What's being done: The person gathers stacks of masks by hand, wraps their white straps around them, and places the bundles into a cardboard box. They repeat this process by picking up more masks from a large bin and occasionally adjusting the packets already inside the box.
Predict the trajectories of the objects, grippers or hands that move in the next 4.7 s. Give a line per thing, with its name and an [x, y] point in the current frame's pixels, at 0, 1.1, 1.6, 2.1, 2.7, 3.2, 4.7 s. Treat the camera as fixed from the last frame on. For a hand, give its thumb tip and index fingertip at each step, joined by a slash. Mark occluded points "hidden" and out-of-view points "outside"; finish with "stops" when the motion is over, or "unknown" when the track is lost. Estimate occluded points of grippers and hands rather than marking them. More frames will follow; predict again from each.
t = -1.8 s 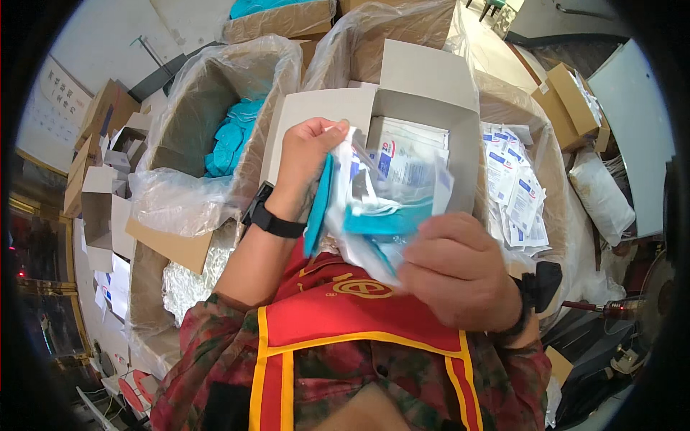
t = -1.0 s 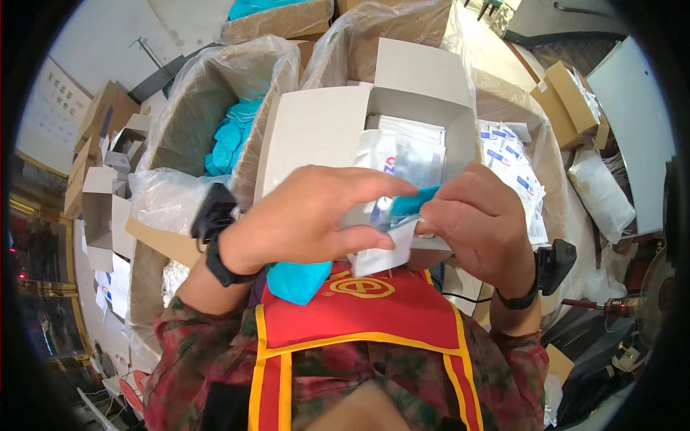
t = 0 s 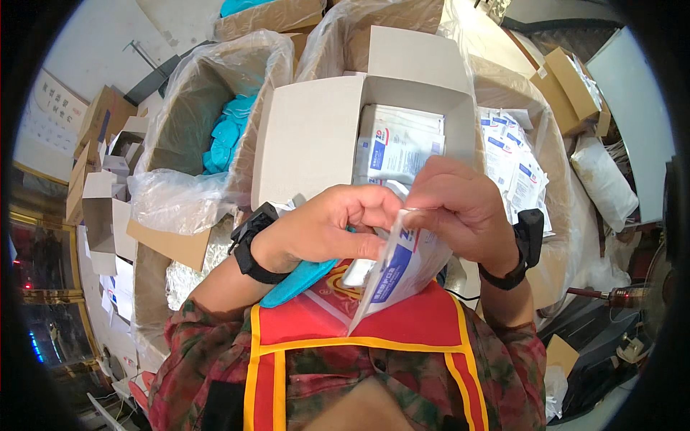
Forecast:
stack of teal masks: [300, 280] [300, 225] [320, 218] [406, 184] [432, 202] [435, 200] [346, 219]
white printed mask packets: [401, 264] [520, 179] [517, 174] [516, 187] [526, 198] [528, 207] [512, 138]
teal folded masks: hidden [378, 115] [388, 149] [461, 157] [476, 178] [472, 171] [398, 139]
left hand: [384, 261]/[411, 227] [329, 136]/[319, 124] [359, 146]/[355, 139] [447, 139]/[444, 137] [469, 163]/[465, 160] [468, 162]/[466, 159] [384, 113]/[380, 121]
right hand: [409, 223]/[416, 218] [548, 205]/[544, 201] [540, 194]/[536, 196] [541, 208]/[537, 206] [541, 222]/[537, 219] [550, 227]/[545, 224] [433, 167]/[438, 149]

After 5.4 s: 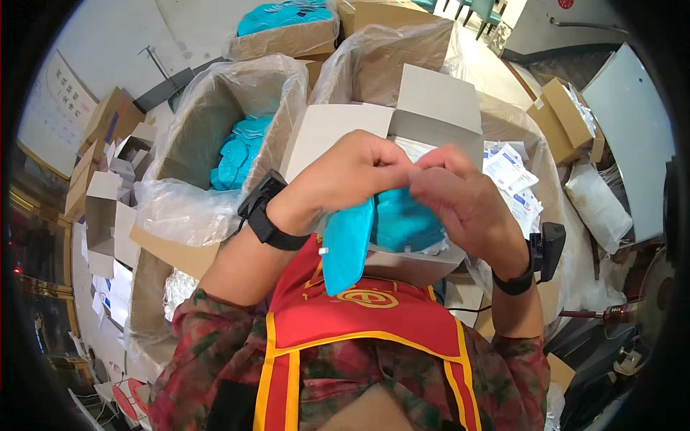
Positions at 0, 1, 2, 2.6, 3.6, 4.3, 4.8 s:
stack of teal masks: [347, 242] [392, 176] [237, 198] [325, 217] [371, 251] [355, 221] [376, 251]
white printed mask packets: [418, 165] [418, 165] [418, 165] [412, 197] [428, 241] [424, 236] [439, 232]
left hand: [410, 185]/[412, 184] [349, 102]/[366, 131] [195, 107]/[208, 132] [314, 148]/[311, 163] [411, 200]/[398, 214] [384, 162]/[373, 172] [427, 206]/[419, 208]
right hand: [428, 197]/[423, 191] [410, 190]/[426, 136] [416, 168]/[420, 144] [414, 177]/[422, 167] [425, 225]/[433, 219] [464, 249]/[470, 240] [441, 208]/[450, 206]

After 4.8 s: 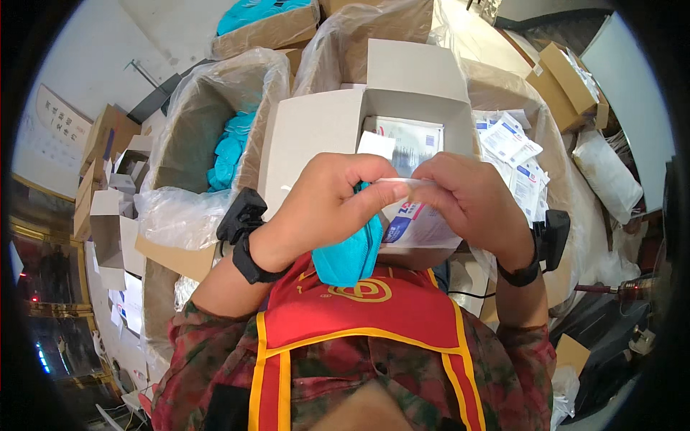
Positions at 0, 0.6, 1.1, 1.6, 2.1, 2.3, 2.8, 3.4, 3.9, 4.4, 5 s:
stack of teal masks: [348, 246] [350, 222] [303, 234] [324, 267] [323, 264] [321, 262] [324, 280] [313, 221] [351, 230] [317, 234] [296, 231]
white printed mask packets: [415, 221] [434, 197] [417, 198] [418, 244] [412, 233] [423, 232] [407, 240] [547, 192] [499, 164] stops
teal folded masks: [415, 203] [412, 198] [415, 191] [366, 215] [384, 204] [393, 207] [376, 217] [368, 143] [413, 166] [419, 161] [382, 161]
left hand: [401, 193]/[394, 194] [373, 145]/[371, 161] [338, 183]/[352, 165] [378, 250]/[407, 196] [391, 232]/[408, 198] [389, 230]/[409, 217] [386, 257]/[404, 242] [340, 147]/[342, 127] [391, 171]/[394, 159] [353, 169]/[352, 153] [332, 172]/[332, 164]
right hand: [419, 193]/[429, 189] [405, 255]/[403, 250] [451, 198]/[452, 191] [424, 202]/[428, 197] [415, 202]/[413, 193] [422, 207]/[416, 203] [397, 227]/[398, 212] [565, 208]/[562, 203] [491, 163]/[482, 139] [462, 148]/[451, 140] [442, 142]/[428, 136]

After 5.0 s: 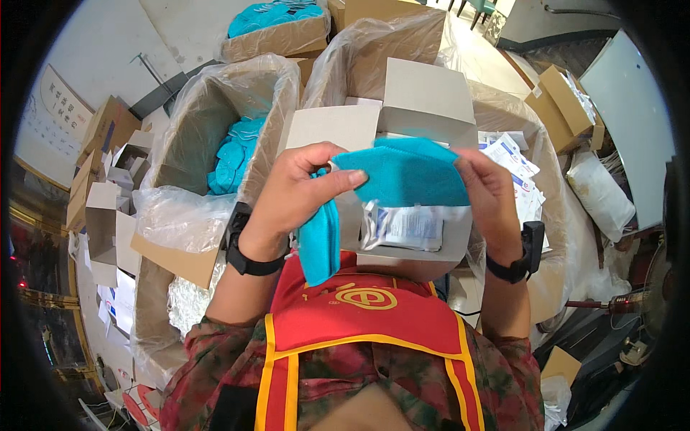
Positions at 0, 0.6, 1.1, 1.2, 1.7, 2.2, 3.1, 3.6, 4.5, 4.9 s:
stack of teal masks: [319, 237] [342, 225] [364, 179] [362, 168] [400, 133] [392, 120] [315, 207] [380, 268] [378, 286] [373, 283]
teal folded masks: [404, 175] [424, 166] hidden hidden hidden hidden hidden hidden hidden hidden
left hand: [359, 182]/[358, 174] [354, 131]/[357, 123] [340, 93]/[343, 119] [328, 85]/[339, 109] [369, 199]/[402, 139] [395, 163]/[395, 168] [303, 272]/[377, 210] [338, 252]/[365, 232] [332, 266]/[367, 247] [327, 261]/[358, 234]
right hand: [459, 161]/[445, 155] [453, 177]/[452, 159] [385, 214]/[384, 158] [375, 211]/[381, 150] [442, 168]/[446, 116] [414, 201]/[406, 148] [420, 214]/[418, 208] [405, 237]/[401, 217] [410, 251]/[411, 234] [420, 254]/[424, 240]

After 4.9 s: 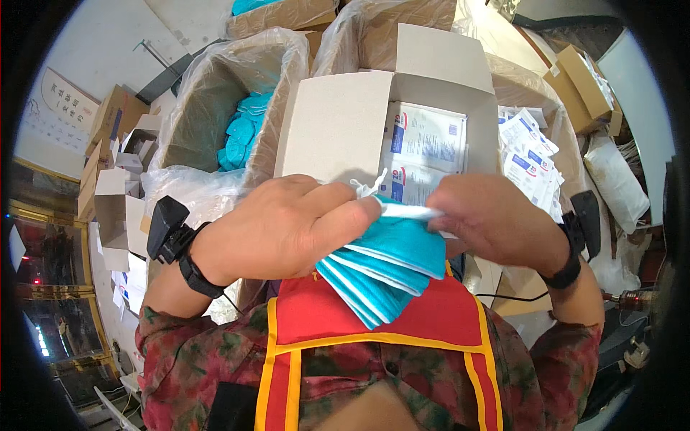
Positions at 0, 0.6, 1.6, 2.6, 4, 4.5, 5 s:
stack of teal masks: [383, 264] [302, 242] [351, 251] [365, 269] [244, 167] [335, 248] [350, 260]
left hand: [334, 239]/[367, 210] [278, 236]/[283, 198] [318, 225]/[356, 223] [334, 239]/[371, 244] [224, 168]/[217, 147] [306, 229]/[314, 211] [321, 241]/[338, 241]
right hand: [435, 233]/[439, 217] [501, 312]/[512, 302] [448, 154]/[433, 171] [395, 237]/[381, 232] [569, 213]/[560, 235] [431, 186]/[414, 180] [422, 252]/[419, 231]

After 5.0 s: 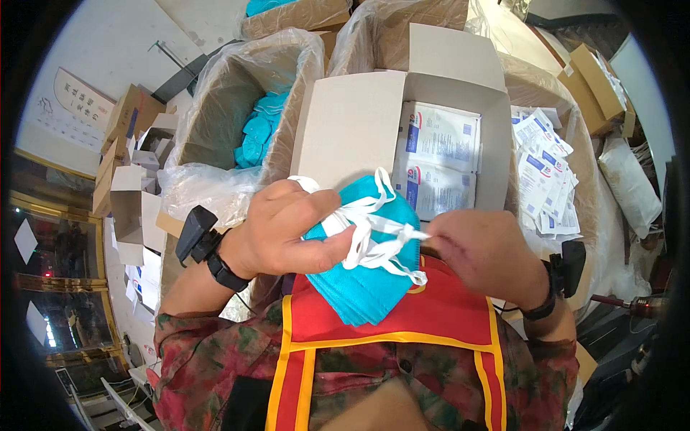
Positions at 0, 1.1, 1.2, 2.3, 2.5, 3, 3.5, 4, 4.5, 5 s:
stack of teal masks: [363, 255] [340, 89] [347, 83] [346, 44] [336, 44] [376, 114] [338, 216] [292, 135] [287, 76] [356, 59]
left hand: [336, 236]/[352, 236] [313, 127]/[328, 113] [318, 102]/[344, 94] [301, 51]/[368, 45] [299, 48]/[361, 40] [345, 104]/[361, 78] [311, 203]/[316, 173] [243, 137]/[246, 116] [265, 81]/[285, 63] [320, 56]/[371, 44]
right hand: [435, 249]/[432, 229] [437, 160]/[427, 175] [428, 158]/[415, 176] [402, 199]/[379, 222] [393, 208]/[379, 234] [443, 204]/[441, 225] [493, 262]/[496, 271] [537, 277]/[533, 292] [488, 174]/[475, 194] [407, 167]/[370, 203]

